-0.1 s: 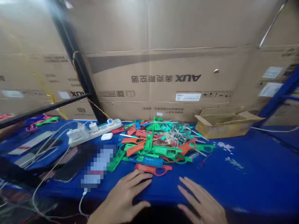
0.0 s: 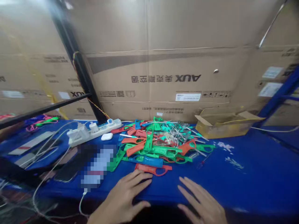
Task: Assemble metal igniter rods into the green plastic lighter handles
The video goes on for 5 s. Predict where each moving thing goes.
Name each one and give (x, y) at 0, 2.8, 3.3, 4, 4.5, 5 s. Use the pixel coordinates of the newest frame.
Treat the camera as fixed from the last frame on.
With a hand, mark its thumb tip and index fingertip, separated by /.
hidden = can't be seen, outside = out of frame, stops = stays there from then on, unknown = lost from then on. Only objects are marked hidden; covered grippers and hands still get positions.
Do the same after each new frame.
green plastic lighter handle shell: hidden (165, 190) (167, 174) (172, 177) stops
metal igniter rod with teal collar and wires: hidden hidden hidden (162, 122) (166, 118) (175, 128)
left hand: (147, 205)/(153, 182) (180, 203)/(184, 197) (199, 209)/(195, 171) (162, 124)/(161, 119) (157, 120)/(159, 125) (170, 139)/(174, 145)

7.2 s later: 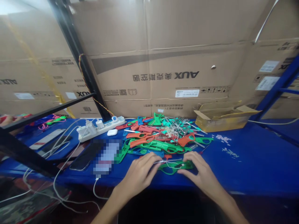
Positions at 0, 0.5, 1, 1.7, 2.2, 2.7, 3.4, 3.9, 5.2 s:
metal igniter rod with teal collar and wires: (160, 162) (157, 164) (156, 166) (154, 171) (155, 169) (156, 170) (157, 171) (158, 172) (156, 169)
left hand: (159, 164)/(163, 162) (157, 166)/(161, 165) (157, 169)/(162, 166) (159, 174)/(159, 172) (159, 171)/(160, 169) (162, 173)/(162, 170) (171, 179)/(161, 174) (170, 178)/(166, 170) (161, 170)/(162, 169)
right hand: (179, 169)/(183, 164) (179, 173)/(176, 173) (179, 172)/(177, 172) (179, 172)/(180, 173) (180, 173)/(179, 171) (181, 172)/(181, 171) (181, 173)/(181, 171) (180, 172)/(181, 170) (181, 171)/(179, 171)

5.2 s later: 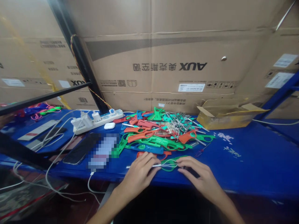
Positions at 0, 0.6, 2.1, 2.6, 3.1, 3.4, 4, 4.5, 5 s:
left hand: (160, 167)/(160, 166) (158, 168)/(163, 165) (155, 162)/(161, 158) (161, 165)/(163, 164) (159, 162)/(160, 159) (161, 166)/(161, 166) (158, 164)/(160, 163) (156, 165)/(161, 163) (157, 165)/(162, 161)
right hand: (181, 169)/(178, 169) (167, 162)/(164, 155) (175, 163)/(174, 159) (176, 164)/(171, 162) (174, 169)/(169, 166) (175, 167)/(170, 164) (177, 171)/(172, 165) (177, 169)/(172, 164) (178, 167)/(176, 162)

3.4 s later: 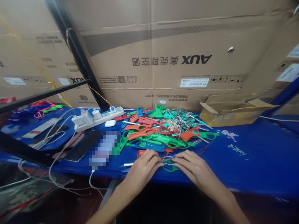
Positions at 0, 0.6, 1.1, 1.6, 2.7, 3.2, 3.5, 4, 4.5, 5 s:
left hand: (162, 164)/(162, 164) (159, 162)/(162, 161) (157, 163)/(162, 161) (158, 163)/(163, 160) (160, 165)/(165, 161) (159, 165)/(165, 160) (160, 165)/(165, 161) (159, 165)/(165, 161) stops
right hand: (176, 165)/(171, 162) (179, 169)/(174, 163) (178, 167)/(173, 162) (180, 166)/(177, 161) (182, 166)/(180, 162) (181, 168)/(179, 165) (181, 169)/(179, 166) (182, 167)/(179, 167) (183, 167)/(179, 161) (182, 167)/(181, 163)

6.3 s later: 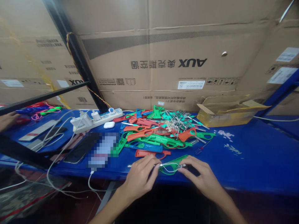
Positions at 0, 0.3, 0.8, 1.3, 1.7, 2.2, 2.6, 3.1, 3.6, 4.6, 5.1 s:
metal igniter rod with teal collar and wires: (156, 165) (155, 164) (156, 161) (155, 161) (155, 161) (153, 164) (152, 160) (152, 163) (153, 165) (154, 161) (153, 162)
left hand: (159, 166)/(162, 166) (168, 176)/(165, 162) (170, 172)/(168, 172) (169, 161)/(168, 165) (169, 166)/(170, 162) (170, 164)/(171, 162) (154, 163)/(157, 159) (157, 165)/(158, 163) (157, 167)/(159, 165) (157, 161)/(160, 160) (158, 162)/(160, 160)
right hand: (179, 168)/(180, 169) (178, 170)/(177, 169) (178, 169)/(175, 170) (177, 173)/(174, 173) (177, 173)/(174, 171) (177, 172)/(175, 171) (177, 168)/(175, 168) (177, 168)/(174, 168) (175, 168)/(172, 169) stops

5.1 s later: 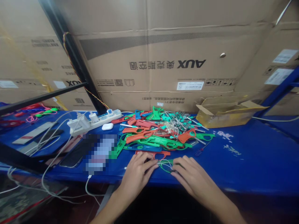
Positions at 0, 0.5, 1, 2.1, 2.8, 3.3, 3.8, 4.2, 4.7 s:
green plastic lighter handle shell: (173, 164) (175, 161) (174, 159) (174, 159) (174, 159) (174, 159) (173, 158) (175, 158) (177, 159)
left hand: (158, 164)/(160, 162) (157, 164)/(159, 162) (155, 164)/(158, 161) (156, 163)/(157, 161) (156, 163)/(158, 160) (156, 163)/(158, 160) (155, 162)/(158, 159) (165, 155)/(164, 157) (167, 157)/(166, 159)
right hand: (174, 172)/(172, 172) (174, 172)/(170, 168) (173, 172)/(169, 163) (172, 171)/(170, 168) (173, 171)/(170, 166) (173, 171)/(170, 167) (173, 172)/(170, 169) stops

